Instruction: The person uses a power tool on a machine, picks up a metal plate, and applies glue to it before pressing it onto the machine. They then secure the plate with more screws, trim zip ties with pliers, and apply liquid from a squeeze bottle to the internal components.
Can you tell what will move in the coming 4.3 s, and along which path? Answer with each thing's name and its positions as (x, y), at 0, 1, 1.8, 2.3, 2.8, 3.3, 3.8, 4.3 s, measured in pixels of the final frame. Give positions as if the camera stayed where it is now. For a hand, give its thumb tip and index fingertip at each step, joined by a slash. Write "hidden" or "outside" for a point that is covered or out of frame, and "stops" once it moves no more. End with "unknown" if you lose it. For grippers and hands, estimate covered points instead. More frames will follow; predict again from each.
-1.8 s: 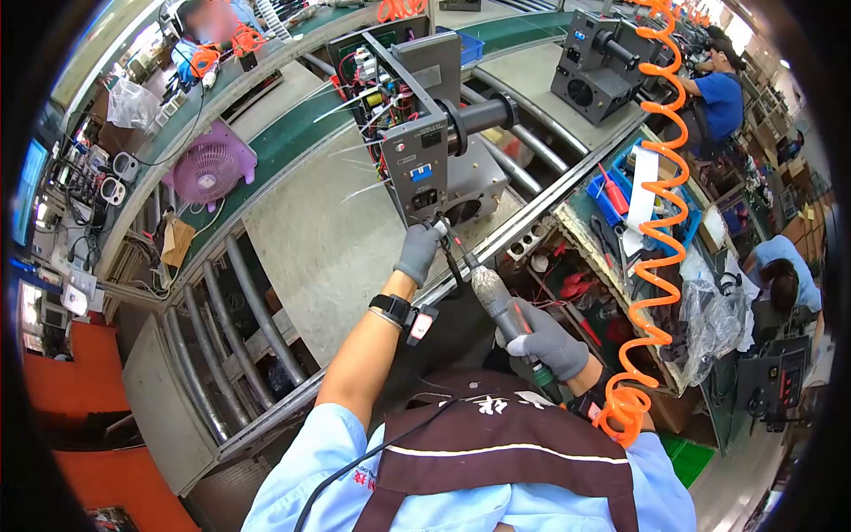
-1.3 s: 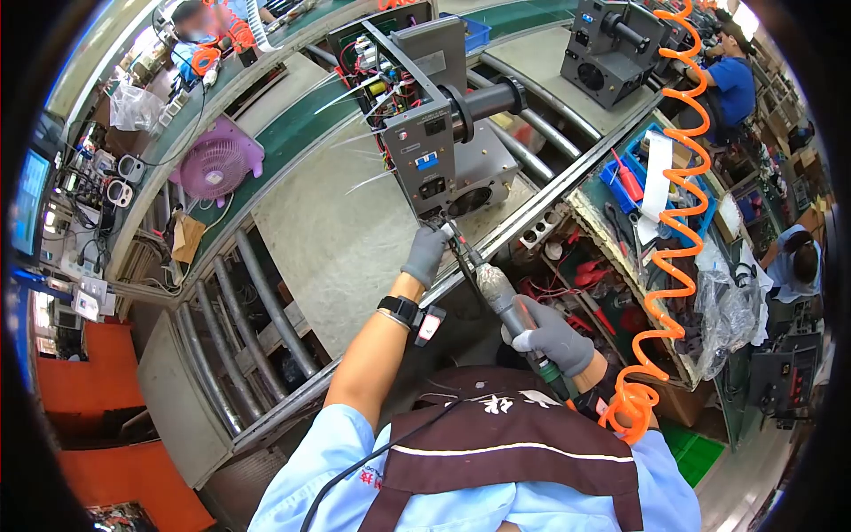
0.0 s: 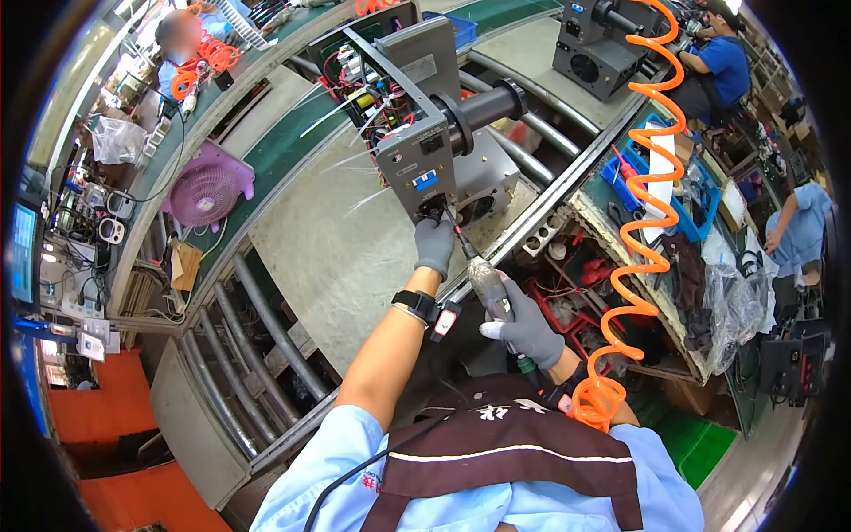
pneumatic screwdriver: (497, 301) (523, 307) (519, 332) (513, 330) (508, 324) (513, 308) (499, 304) (484, 304)
left hand: (445, 215)/(448, 217) (434, 232)/(443, 234) (434, 231)/(454, 234) (447, 243)/(450, 244) (430, 229)/(442, 230) (445, 218)/(444, 219) (440, 220)/(434, 223) (432, 219)/(427, 222)
right hand: (486, 328)/(497, 275) (524, 340)/(515, 289) (520, 365)/(508, 311) (518, 366)/(524, 303) (509, 355)/(500, 303) (516, 341)/(507, 285) (500, 333)/(495, 277) (481, 336)/(484, 281)

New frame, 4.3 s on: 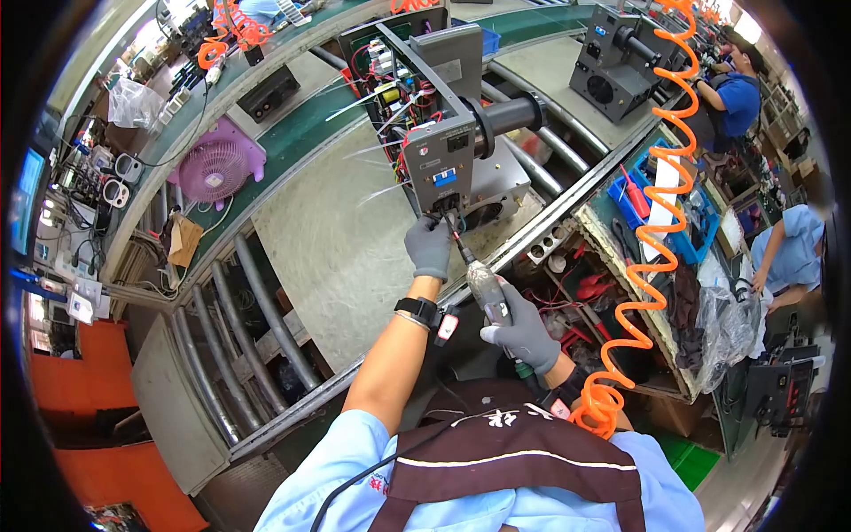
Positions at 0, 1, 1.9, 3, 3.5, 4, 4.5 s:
open gray machine chassis: (441, 130) (441, 130) (441, 130) (441, 109) (443, 109) (441, 103) (440, 113)
left hand: (445, 216)/(440, 218) (446, 210)/(442, 210) (383, 256)/(388, 252) (384, 7)/(384, 8) outside outside (357, 42)/(371, 34)
right hand: (488, 332)/(494, 279) (478, 323)/(487, 273) (708, 282)/(715, 274) (476, 105)/(475, 92) (521, 119)/(490, 98) (527, 118)/(503, 101) (506, 138)/(518, 104)

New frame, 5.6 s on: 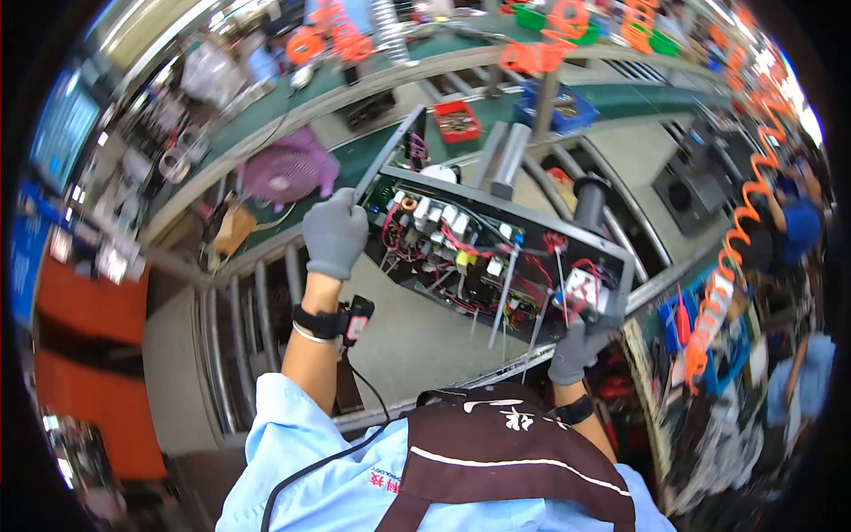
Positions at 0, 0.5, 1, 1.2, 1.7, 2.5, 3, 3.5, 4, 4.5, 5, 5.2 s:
pneumatic screwdriver: hidden hidden (717, 401) (717, 401) (717, 401) (717, 401) (717, 401) (716, 402) (714, 402) (706, 409) (718, 414) (707, 426)
open gray machine chassis: (485, 239) (488, 240) (576, 248) stops
gray metal plate: hidden hidden hidden hidden hidden (730, 416) (675, 378) (609, 356) (595, 367) (643, 366) (666, 379) (694, 398)
left hand: (352, 206)/(352, 202) (401, 291)/(394, 290) (420, 196)/(425, 178) (479, 196)/(467, 183) (494, 191)/(473, 185) (650, 324)/(644, 285) (675, 396)/(677, 346) (603, 336)/(614, 321) (591, 334)/(596, 331) (639, 337)/(643, 332) (671, 351)/(672, 354) (704, 371)/(707, 369)
right hand: (576, 324)/(617, 292) (597, 219)/(600, 201) (659, 307)/(650, 285) (712, 389)/(709, 377) (722, 438)/(719, 441) (727, 436)/(728, 426) (675, 401)/(674, 394) (644, 386)/(641, 378) (722, 398)/(721, 409) (719, 394)/(711, 405) (729, 410)/(717, 410) (728, 412)/(715, 413)

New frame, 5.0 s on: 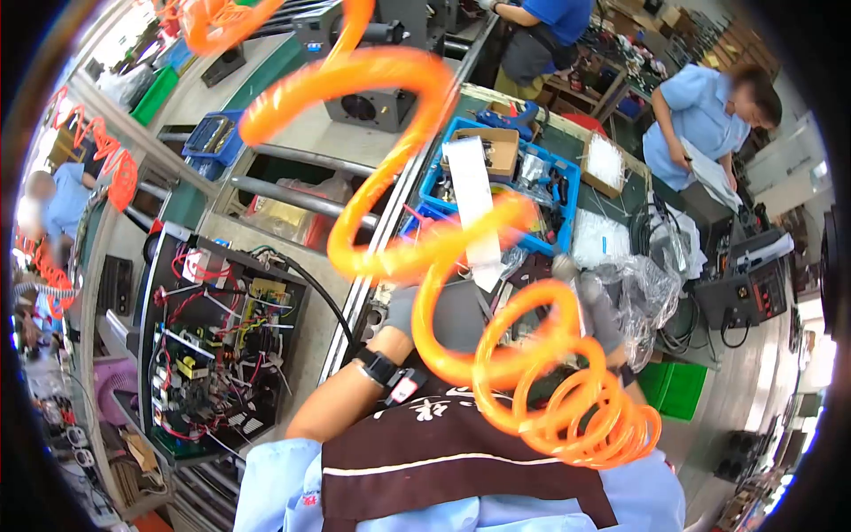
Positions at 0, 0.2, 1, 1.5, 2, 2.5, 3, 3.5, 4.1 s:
pneumatic screwdriver: (569, 286) (548, 327) (544, 374) (541, 380) stops
gray metal plate: (452, 317) (480, 335) (514, 371) (516, 376) stops
left hand: (431, 287)/(439, 285) (471, 295)/(479, 283) (432, 244)/(434, 244) (432, 240)/(427, 239) (427, 244)/(421, 243) (421, 248)/(429, 250) (429, 240)/(431, 234) (419, 234)/(416, 238) (423, 234)/(419, 235)
right hand: (573, 282)/(555, 294) (557, 308)/(536, 322) (552, 375)/(531, 384) (550, 384)/(531, 389) stops

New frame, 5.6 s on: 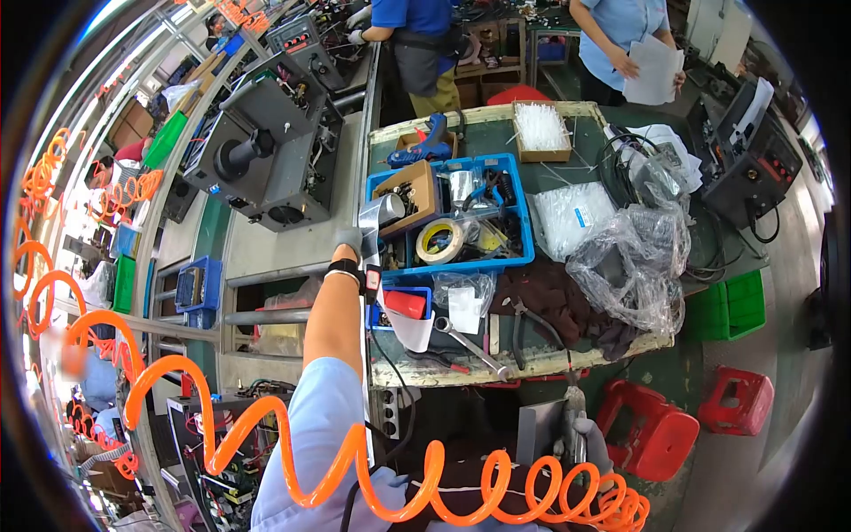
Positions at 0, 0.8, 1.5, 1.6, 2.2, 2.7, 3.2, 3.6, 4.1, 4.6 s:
red squeeze bottle: (404, 303) (404, 303) (404, 303) (404, 305) (402, 301) (422, 347) (428, 341) stops
foil tape roll with white backing strip: (379, 223) (411, 246) (373, 245) stops
left hand: (359, 234)/(357, 237) (375, 228)/(379, 230) (386, 310)/(388, 309) (385, 302)/(386, 293) (384, 314)/(389, 293) (411, 356)/(406, 334) (415, 308)/(415, 300) (421, 306)/(419, 305) (424, 309)/(422, 306) (418, 310)/(412, 303)
right hand: (579, 424)/(563, 430) (580, 417)/(564, 423) (587, 409)/(569, 411) (583, 414)/(568, 417) (588, 419)/(573, 419) (575, 416)/(560, 416) (573, 418)/(557, 423) stops

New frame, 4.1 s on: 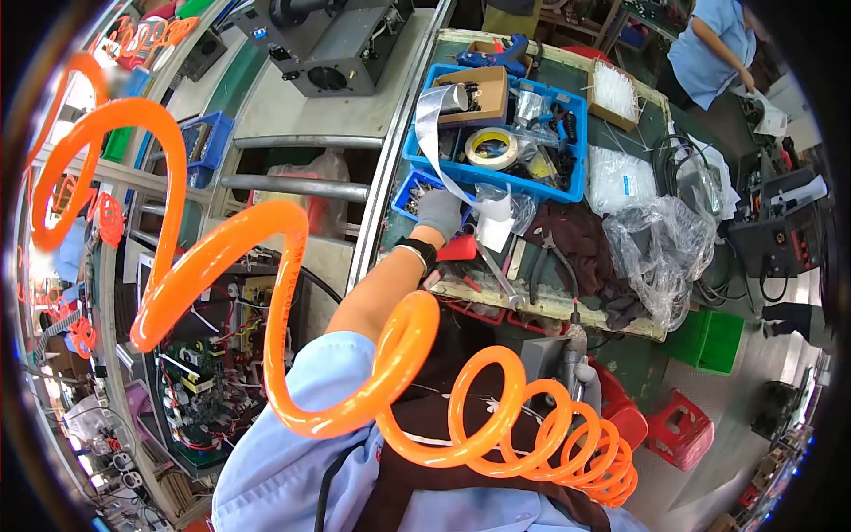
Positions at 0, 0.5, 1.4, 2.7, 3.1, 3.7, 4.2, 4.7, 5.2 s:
pneumatic screwdriver: (576, 362) (579, 365) (404, 362) (355, 513) (318, 481) (280, 457) (292, 511) (271, 497) (269, 494)
gray metal plate: (543, 362) (544, 366) (413, 415) (364, 529) (329, 504) (212, 524) (137, 405) (143, 400) (161, 420)
left hand: (455, 211)/(452, 207) (450, 210)/(444, 201) (299, 330)/(305, 326) (271, 455)/(276, 450) (292, 505)/(297, 481) outside/(193, 521) (130, 404)/(127, 398) (136, 396)/(135, 391) (165, 433)/(159, 409)
right hand: (579, 367)/(561, 368) (586, 368)/(566, 370) (424, 398)/(410, 367) outside/(352, 504) (321, 497)/(312, 471) (293, 482)/(275, 439) outside/(287, 502) (288, 531)/(270, 490) (284, 526)/(265, 485)

